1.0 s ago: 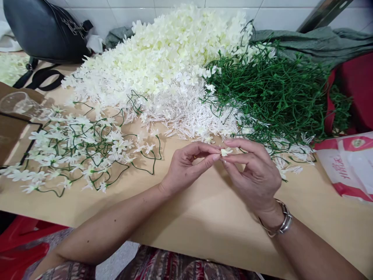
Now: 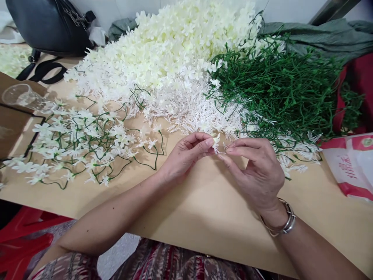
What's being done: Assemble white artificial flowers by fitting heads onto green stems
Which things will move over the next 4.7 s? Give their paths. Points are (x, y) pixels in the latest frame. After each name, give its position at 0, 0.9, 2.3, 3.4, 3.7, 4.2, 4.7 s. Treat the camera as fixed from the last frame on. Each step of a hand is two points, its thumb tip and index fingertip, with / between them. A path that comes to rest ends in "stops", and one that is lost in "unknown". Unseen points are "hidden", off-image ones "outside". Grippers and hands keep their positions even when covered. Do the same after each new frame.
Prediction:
white artificial flower head: (216, 143) (223, 149) hidden (221, 147) (206, 157) (241, 135) (223, 171)
green plastic stem: hidden hidden hidden (202, 102) (199, 119) (209, 126) (196, 168)
left hand: (216, 142)/(211, 144) (226, 153)/(225, 147) (227, 134)/(226, 132) (200, 107)/(196, 119) (198, 118)/(198, 113) (206, 124)/(202, 131) (206, 127)/(213, 151)
right hand: (220, 154)/(223, 152) (222, 150)/(224, 152) (214, 171)/(209, 181) (222, 143)/(223, 146) (209, 154)/(207, 157) (237, 138)/(236, 141) (221, 166)/(223, 172)

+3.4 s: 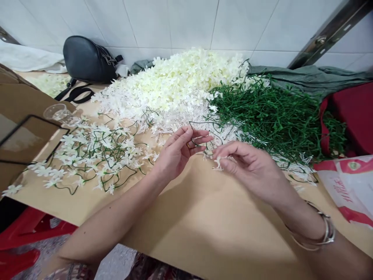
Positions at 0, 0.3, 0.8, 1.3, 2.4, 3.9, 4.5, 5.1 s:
white artificial flower head: (217, 163) (206, 172) (236, 153) (220, 185) (226, 158) (217, 165) (223, 159) (225, 156)
green plastic stem: (201, 124) (199, 138) (207, 144) (195, 180) (213, 158) (213, 164) (213, 157) (204, 164)
left hand: (199, 129)/(197, 137) (198, 137)/(198, 133) (205, 142)/(202, 147) (203, 144)/(211, 166) (220, 166)/(216, 157) (217, 167)/(215, 162) (219, 163)/(216, 156) (217, 157)/(214, 157)
right hand: (218, 158)/(219, 161) (209, 169)/(207, 172) (232, 155)/(232, 158) (217, 180)/(220, 186) (221, 157)/(221, 160) (212, 163)/(218, 168) (219, 156)/(222, 159) (221, 153)/(223, 156)

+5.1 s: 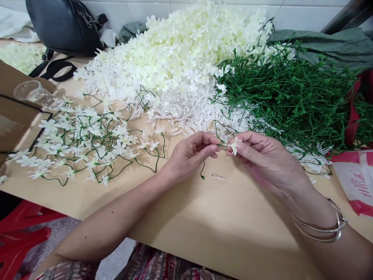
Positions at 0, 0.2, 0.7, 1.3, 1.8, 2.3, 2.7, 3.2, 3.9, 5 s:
white artificial flower head: (234, 146) (229, 147) (225, 149) (223, 147) (219, 151) (226, 148) (223, 149) (221, 148) (221, 150) (233, 197)
green plastic stem: (207, 156) (207, 158) (207, 158) (204, 164) (204, 166) (203, 164) (203, 166) (202, 166) (200, 169) (203, 186)
left hand: (225, 147)/(219, 147) (228, 151)/(218, 150) (228, 152)/(219, 153) (226, 152)/(220, 149) (228, 156)/(215, 153) (228, 154)/(215, 145) (228, 153)/(218, 150) (227, 153)/(217, 153) (228, 156)/(218, 157) (221, 161)/(218, 164)
right hand: (230, 143)/(231, 146) (226, 146)/(228, 149) (223, 148)/(226, 152) (221, 145)/(223, 148) (216, 150)/(223, 151) (222, 146)/(226, 148) (221, 147)/(226, 147) (219, 148)/(225, 148) (219, 150)/(227, 156) (245, 151)/(249, 161)

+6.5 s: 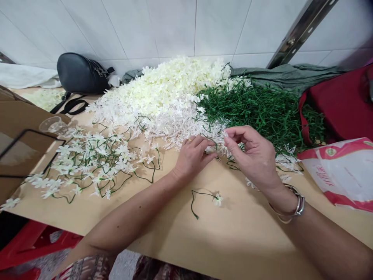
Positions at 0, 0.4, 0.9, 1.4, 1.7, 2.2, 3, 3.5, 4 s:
green plastic stem: (194, 193) (194, 193) (194, 193) (194, 193) (194, 193) (194, 193) (194, 193) (194, 193) (203, 194)
white artificial flower head: hidden (213, 143) (211, 137) (215, 142) (217, 142) (218, 142) (220, 144) (218, 144) (234, 137)
white plastic stamen: (226, 134) (230, 134) (227, 137) (220, 143) (222, 144) (224, 141) (223, 146) (220, 144) (239, 134)
left hand: (216, 152)/(213, 150) (212, 140)/(208, 143) (209, 133)/(206, 139) (213, 137)/(214, 141) (218, 143)/(216, 140) (221, 144)/(219, 142) (221, 147)/(218, 145) (220, 147)/(213, 140) (203, 217)/(202, 214)
right hand: (226, 139)/(223, 135) (226, 137)/(227, 136) (222, 138)/(226, 141) (218, 145)/(217, 145) (221, 144)/(219, 144) (221, 148)/(219, 149) (220, 145)/(219, 146) (221, 142)/(220, 146) (233, 137)/(234, 137)

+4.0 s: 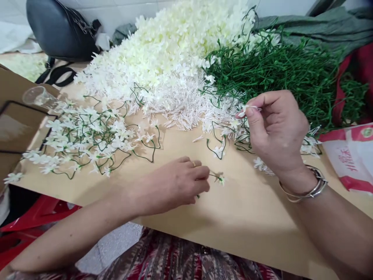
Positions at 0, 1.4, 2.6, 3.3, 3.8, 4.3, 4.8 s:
white artificial flower head: (221, 180) (202, 184) (211, 178) (212, 174) (208, 166) hidden hidden
green plastic stem: (204, 174) (191, 169) (194, 166) (194, 165) (183, 154) hidden hidden
white artificial flower head: (246, 110) (207, 151) (201, 148) (202, 149) (179, 137) hidden hidden
left hand: (202, 196)/(202, 193) (202, 152)/(199, 153) (203, 150)/(198, 154) (202, 151)/(198, 154) (171, 134)/(175, 140) (108, 120)/(59, 95) (199, 138)/(204, 127)
right hand: (245, 111)/(246, 111) (201, 153)/(207, 152) (195, 152)/(204, 151) (196, 149)/(203, 151) (198, 148)/(205, 147) (208, 140)/(205, 141) (211, 139)/(208, 141)

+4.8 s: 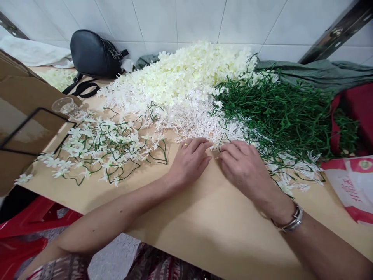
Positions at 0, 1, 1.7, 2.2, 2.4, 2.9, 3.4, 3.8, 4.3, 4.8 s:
white artificial flower head: hidden (225, 146) (228, 145) (232, 146) (250, 134) (254, 130) (240, 137) (234, 149) (230, 149) (228, 153)
green plastic stem: hidden (235, 169) (235, 169) (235, 169) (235, 169) (225, 151) (212, 161) (212, 161) stops
left hand: (209, 155)/(214, 145) (229, 148)/(219, 148) (229, 150)/(222, 150) (228, 150)/(226, 148) (230, 162)/(230, 157) (222, 153)/(223, 155) (208, 138)/(210, 131) (223, 147)/(219, 138) (226, 150)/(223, 141) (230, 155)/(223, 154)
right hand: (220, 157)/(217, 159) (225, 148)/(235, 142) (222, 149)/(227, 141) (229, 144)/(236, 147) (240, 136)/(251, 138) (246, 131)/(254, 133) (235, 139)/(240, 137) (231, 148)/(238, 144) (226, 149)/(237, 145) (223, 154)/(234, 149)

